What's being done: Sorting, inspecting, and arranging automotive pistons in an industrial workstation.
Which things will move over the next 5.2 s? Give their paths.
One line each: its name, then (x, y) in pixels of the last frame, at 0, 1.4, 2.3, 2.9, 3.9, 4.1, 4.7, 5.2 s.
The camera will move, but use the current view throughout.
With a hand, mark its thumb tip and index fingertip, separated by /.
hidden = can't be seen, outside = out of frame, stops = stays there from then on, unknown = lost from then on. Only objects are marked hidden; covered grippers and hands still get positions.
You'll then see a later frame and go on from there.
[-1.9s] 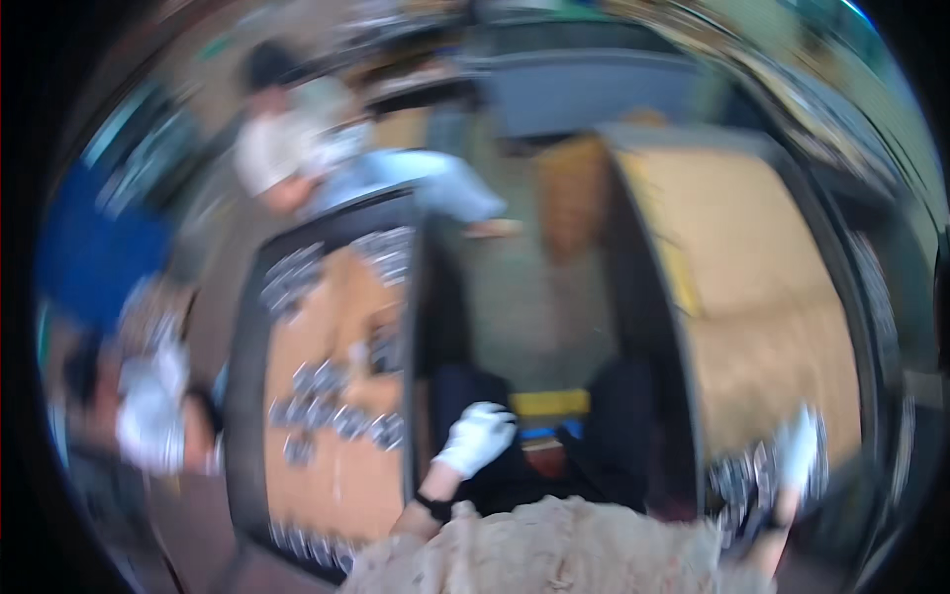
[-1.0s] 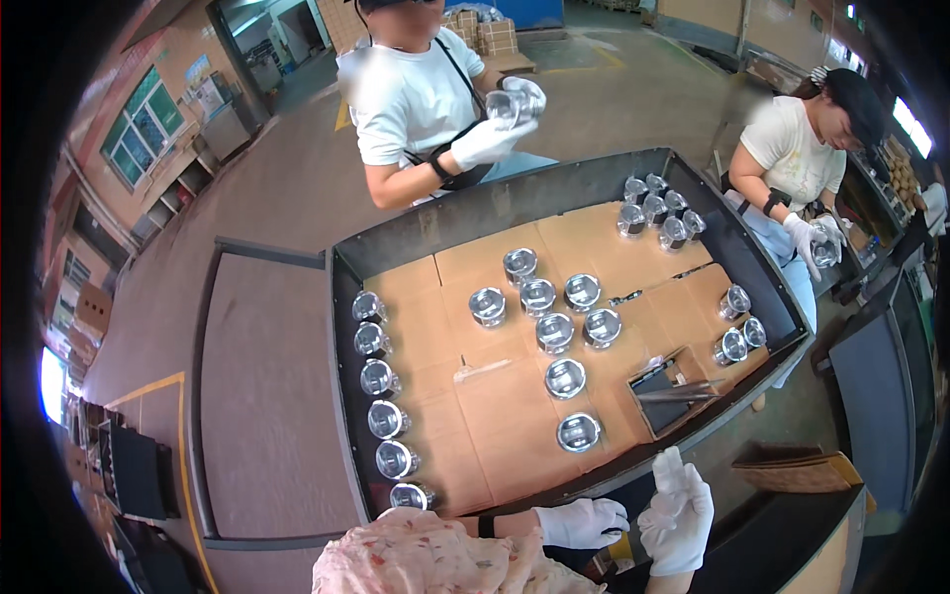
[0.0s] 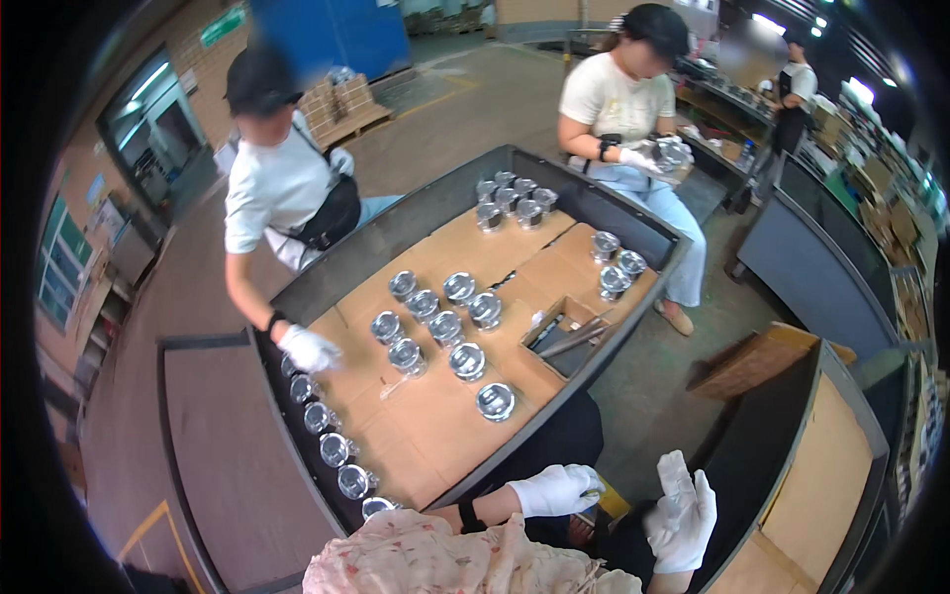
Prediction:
left hand: (596, 498)/(598, 490) (596, 499)/(603, 492) (599, 503)/(597, 495) (584, 486)/(582, 478) unknown
right hand: (705, 475)/(679, 454) outside (709, 551)/(715, 539) (657, 480)/(650, 463) (652, 495)/(649, 475) (653, 497)/(649, 475) (658, 494)/(654, 471) (668, 504)/(659, 485)

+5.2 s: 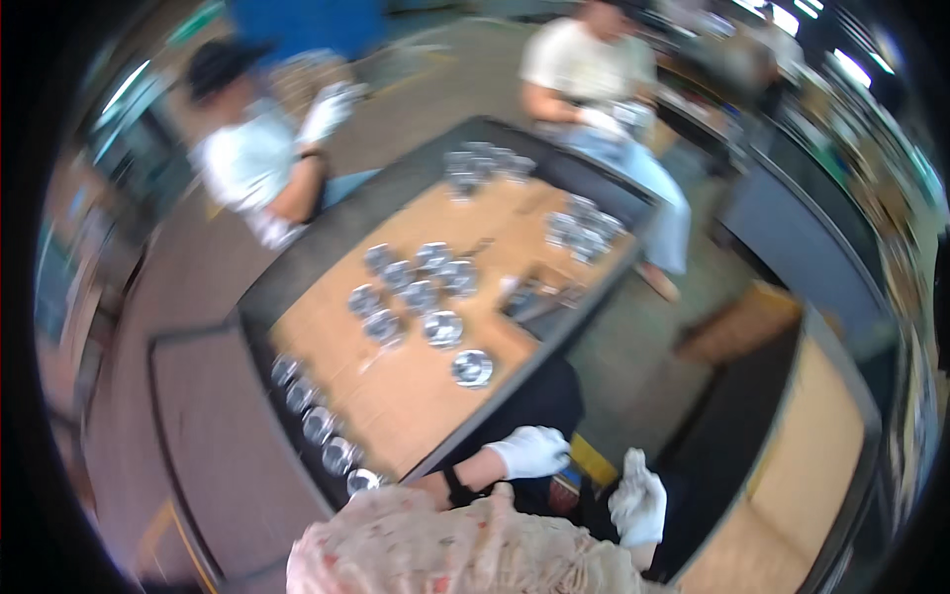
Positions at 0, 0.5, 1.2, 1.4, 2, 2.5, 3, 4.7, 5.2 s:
silver metal piston: (442, 328) (442, 328) (442, 328) (442, 328) (442, 328) (442, 328) (442, 328) (449, 339) (467, 320)
silver metal piston: (383, 327) (383, 327) (383, 327) (383, 327) (383, 327) (383, 327) (383, 327) (377, 332) (405, 328)
silver metal piston: hidden hidden hidden hidden hidden hidden hidden (415, 367) (440, 362)
left hand: (564, 461)/(563, 453) (573, 463)/(577, 455) (574, 467)/(578, 457) (573, 467)/(577, 458) (568, 462)/(572, 453) (577, 470)/(581, 460) (574, 473)/(574, 464) (405, 362)/(397, 352) (436, 357)/(422, 340)
right hand: (652, 473)/(642, 453) outside outside outside outside outside outside (452, 350)/(454, 345) (474, 357)/(464, 349)

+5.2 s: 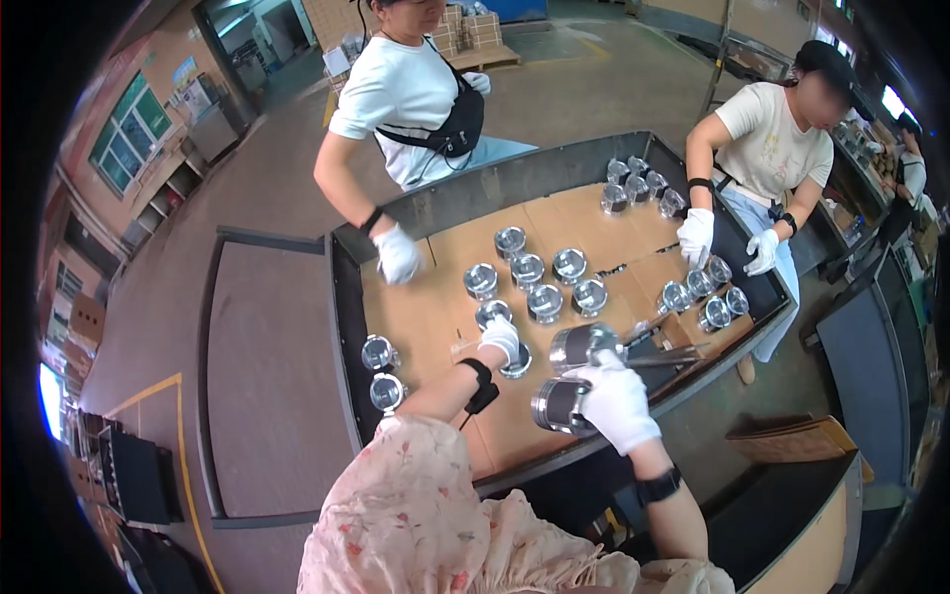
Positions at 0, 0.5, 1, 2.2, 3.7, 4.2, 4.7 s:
silver metal piston: (563, 405) (633, 529) (671, 585) outside outside stops
silver metal piston: (582, 349) (668, 501) (721, 580) outside hidden hidden hidden
silver metal piston: (493, 316) (452, 345) (601, 469) outside outside hidden hidden
silver metal piston: (514, 359) (470, 383) hidden outside outside hidden hidden
left hand: (511, 354)/(502, 331) (458, 367)/(459, 365) (721, 379)/(748, 381) outside unknown
right hand: (578, 393)/(571, 380) (659, 532)/(660, 510) outside/(702, 585) outside outside outside (696, 573)/(699, 560)

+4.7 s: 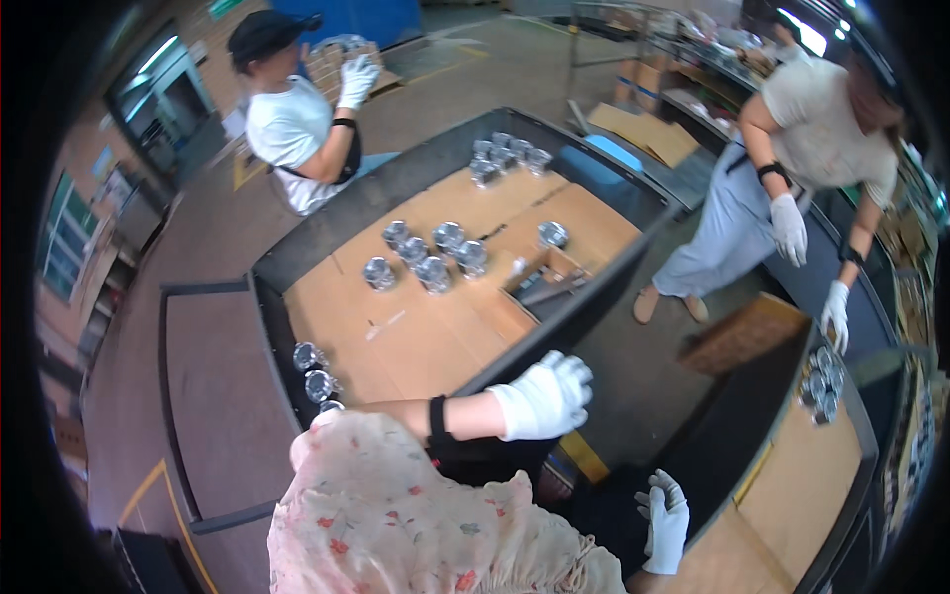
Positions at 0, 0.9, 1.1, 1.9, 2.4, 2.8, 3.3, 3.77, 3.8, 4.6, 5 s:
silver metal piston: (378, 273) (384, 275) (385, 285) (452, 322) (447, 343) (524, 378) (795, 473) hidden hidden hidden hidden
silver metal piston: (432, 273) (432, 273) (432, 273) (439, 294) (428, 316) hidden hidden hidden hidden (711, 583) (703, 587)
left hand: (578, 416)/(577, 399) (376, 268)/(377, 275) (388, 282)/(382, 284) (454, 313)/(448, 299) (443, 325)/(440, 326) (413, 280)/(416, 287) (477, 260)/(481, 278) (635, 355)/(631, 354) (638, 361)/(636, 358) (678, 586)/(694, 579) (661, 583)/(672, 580)
right hand: (663, 490)/(663, 476) (498, 344)/(496, 329) (502, 342)/(500, 329) (501, 345)/(502, 335) (447, 370)/(447, 369) (441, 374)/(438, 364) (696, 415)/(699, 414) unknown

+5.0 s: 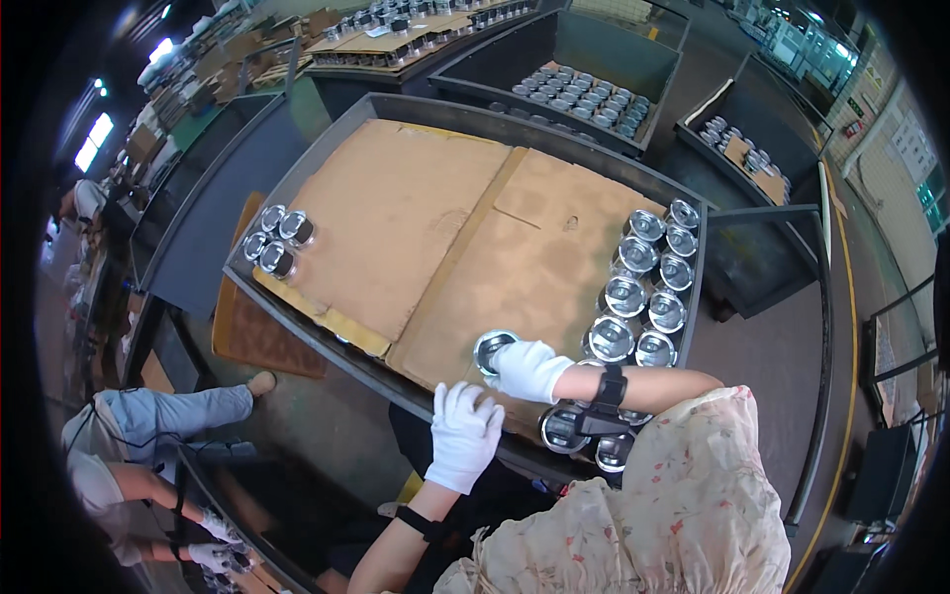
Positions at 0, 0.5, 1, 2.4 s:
silver metal piston: (497, 353) (599, 182) (653, 197) hidden
left hand: (503, 413)/(497, 399) (490, 406)/(480, 391) (494, 408)/(483, 389) (490, 406)/(475, 398)
right hand: (491, 374)/(503, 368) (579, 194)/(581, 191) (643, 199)/(646, 196) (630, 200)/(630, 188)

